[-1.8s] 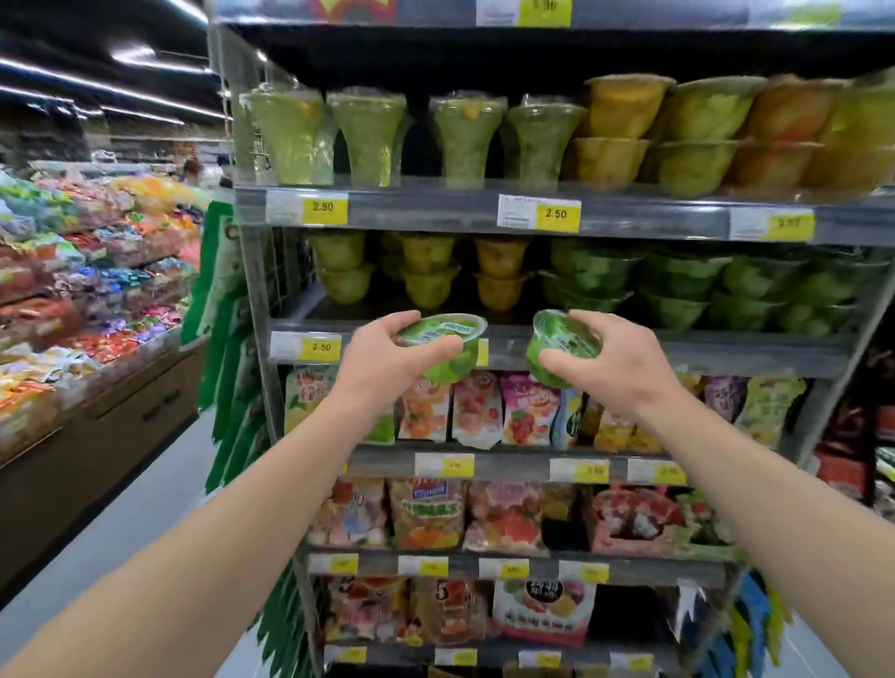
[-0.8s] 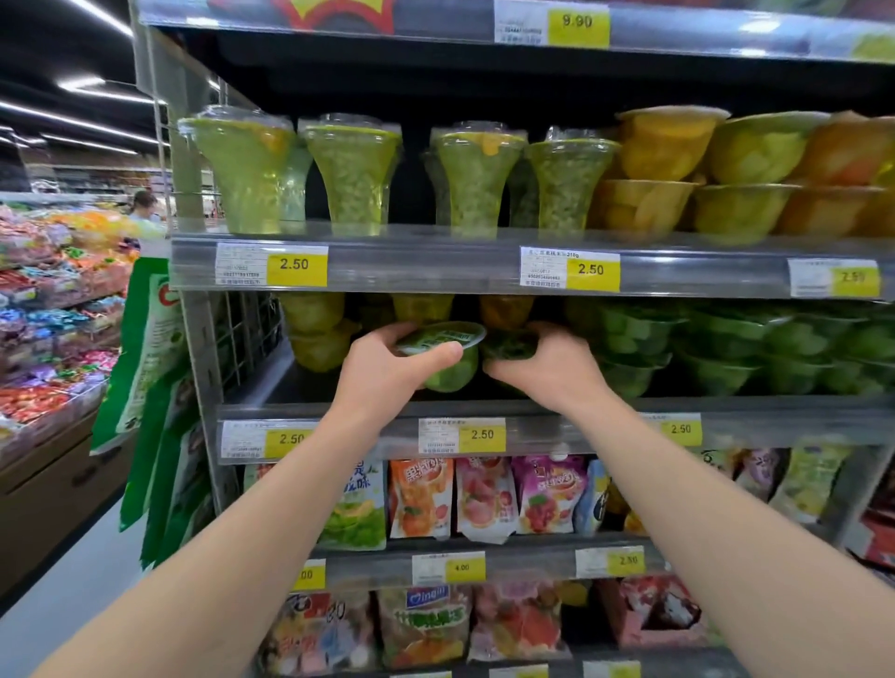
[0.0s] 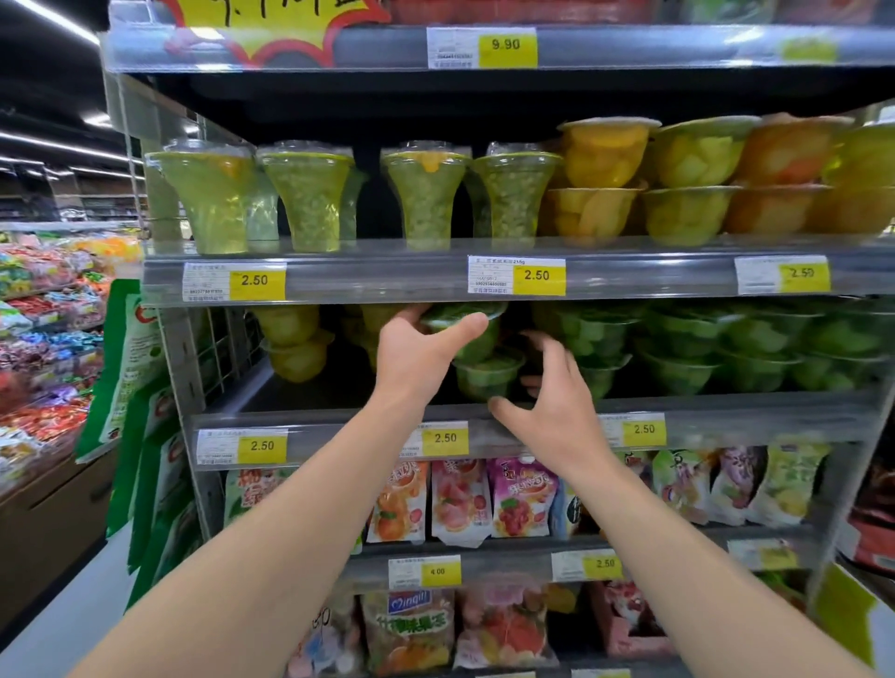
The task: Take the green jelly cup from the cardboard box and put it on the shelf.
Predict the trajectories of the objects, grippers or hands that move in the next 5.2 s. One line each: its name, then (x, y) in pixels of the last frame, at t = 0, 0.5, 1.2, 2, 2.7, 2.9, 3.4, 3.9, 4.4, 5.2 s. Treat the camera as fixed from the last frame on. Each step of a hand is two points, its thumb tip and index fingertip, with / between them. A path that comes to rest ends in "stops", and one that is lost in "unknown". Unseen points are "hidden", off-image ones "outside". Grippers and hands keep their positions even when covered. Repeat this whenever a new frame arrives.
green jelly cup: (467, 330) (490, 326) hidden hidden hidden hidden hidden hidden hidden (492, 331)
green jelly cup: hidden hidden outside outside outside outside outside outside outside (296, 659)
green jelly cup: hidden hidden outside outside outside outside outside outside outside (519, 625)
left hand: (483, 324)/(451, 308) (516, 323)/(466, 302) outside outside outside outside outside outside outside outside/(301, 548)
right hand: (487, 396)/(528, 332) (504, 390)/(536, 333) outside outside outside outside outside outside outside outside/(512, 527)

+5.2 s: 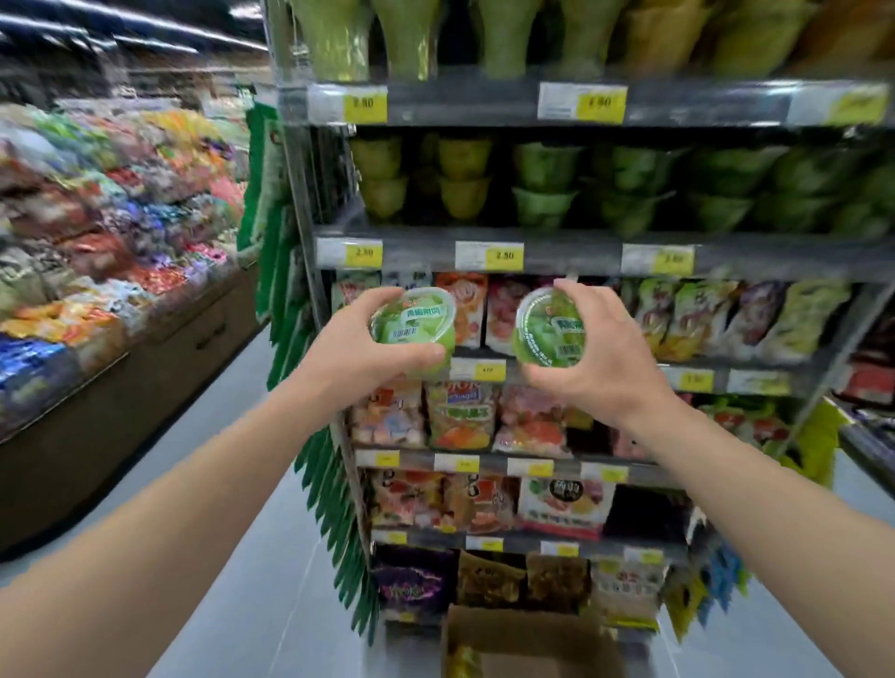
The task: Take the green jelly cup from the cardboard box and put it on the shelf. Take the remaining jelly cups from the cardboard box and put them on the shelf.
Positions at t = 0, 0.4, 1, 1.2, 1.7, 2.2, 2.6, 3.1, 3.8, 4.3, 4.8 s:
green jelly cup: (415, 326) (393, 205) (394, 167) (395, 166) (429, 155) (456, 156) (460, 160) stops
green jelly cup: (551, 330) (478, 199) (454, 196) (455, 192) (462, 199) stops
left hand: (450, 348)/(409, 286) (412, 215)/(383, 178) (407, 167)/(394, 150) (408, 164)/(396, 148) (448, 152)/(427, 141) (470, 161)/(453, 147) (471, 183)/(447, 159) (487, 185)/(487, 172) (535, 201)/(519, 186) (514, 526)/(512, 511) outside/(496, 669)
right hand: (521, 367)/(552, 282) (454, 229)/(488, 161) (430, 201)/(465, 194) (431, 200)/(465, 186) (447, 204)/(475, 160) (467, 204)/(491, 149) (476, 208)/(497, 159) (565, 191)/(580, 170) (578, 222)/(593, 183) (556, 536)/(558, 509) outside/(558, 670)

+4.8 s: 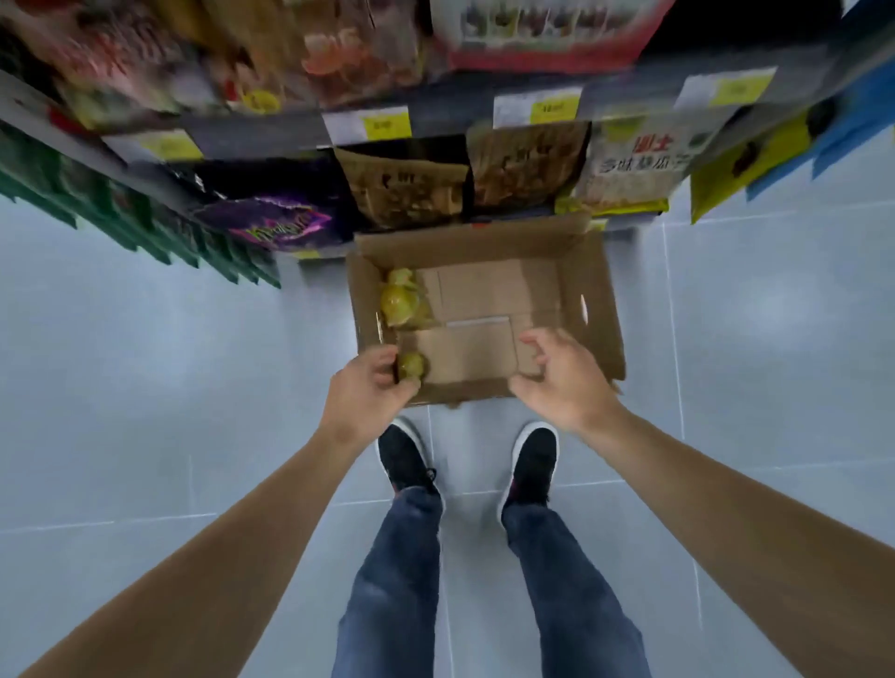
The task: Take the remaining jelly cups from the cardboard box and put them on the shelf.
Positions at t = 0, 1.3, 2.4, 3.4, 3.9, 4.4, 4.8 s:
yellow jelly cup: (401, 305) (443, 324) (507, 315) hidden hidden hidden hidden
yellow jelly cup: hidden (439, 298) (455, 284) hidden hidden hidden hidden
left hand: (419, 381)/(409, 355) (450, 326)/(435, 312) (460, 301)/(443, 264) unknown
right hand: (509, 378)/(515, 336) (446, 346)/(454, 289) (498, 331)/(511, 288) unknown

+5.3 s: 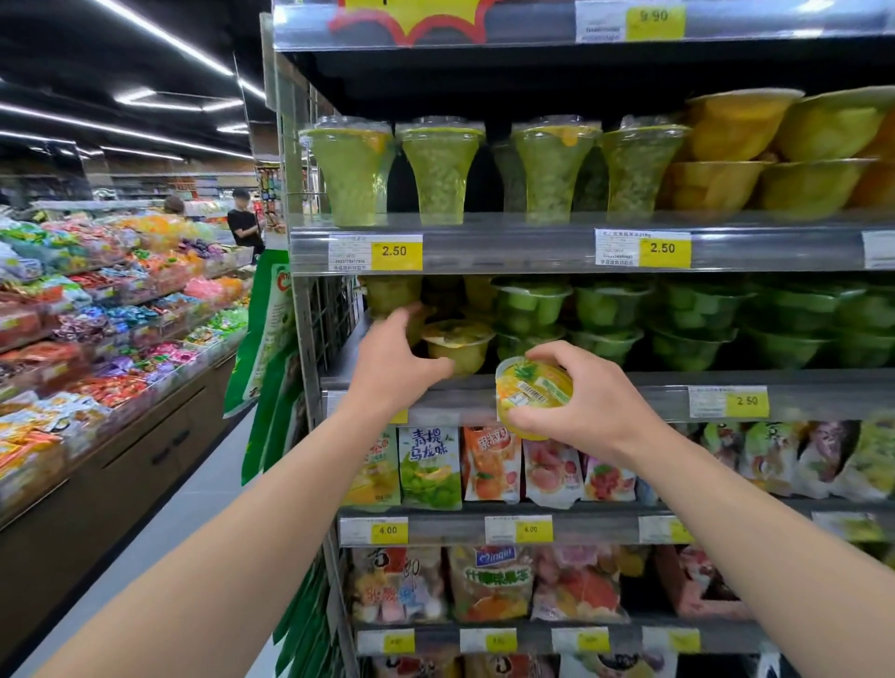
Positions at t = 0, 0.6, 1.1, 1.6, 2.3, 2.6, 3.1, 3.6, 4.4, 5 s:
yellow jelly cup: (533, 394) (462, 351) (445, 305) (454, 301) hidden hidden hidden hidden hidden hidden
left hand: (449, 357)/(425, 303) (476, 399)/(435, 313) (462, 331)/(424, 284) (461, 317)/(428, 270) outside outside outside outside outside outside
right hand: (505, 413)/(522, 355) (462, 357)/(483, 303) (486, 373)/(489, 322) (478, 396)/(483, 331) outside/(588, 669) outside outside outside outside outside

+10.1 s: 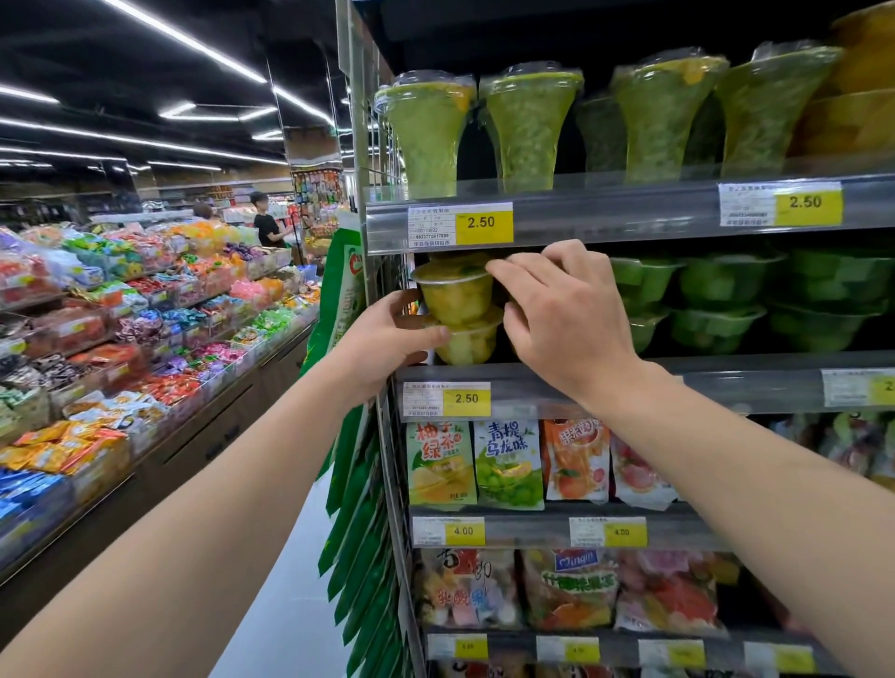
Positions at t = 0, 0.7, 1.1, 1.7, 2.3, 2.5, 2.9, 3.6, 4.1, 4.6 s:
yellow jelly cup: hidden (528, 288) (537, 287) (561, 287) (552, 289) stops
left hand: (452, 339)/(439, 307) (426, 302)/(433, 266) (449, 285)/(445, 267) (529, 289)/(543, 267) (513, 279)/(525, 272) (521, 314)/(527, 311) (528, 326)/(522, 333) (520, 328)/(521, 328) (458, 327)/(436, 318) (438, 337)/(442, 334)
right hand: (516, 294)/(498, 263) (524, 313)/(514, 266) (562, 306)/(554, 263) (596, 279)/(579, 260) (587, 256)/(588, 263) (583, 256)/(590, 267) (589, 261)/(575, 269) (585, 260)/(576, 281) (568, 300)/(559, 301) (571, 322)/(560, 324)

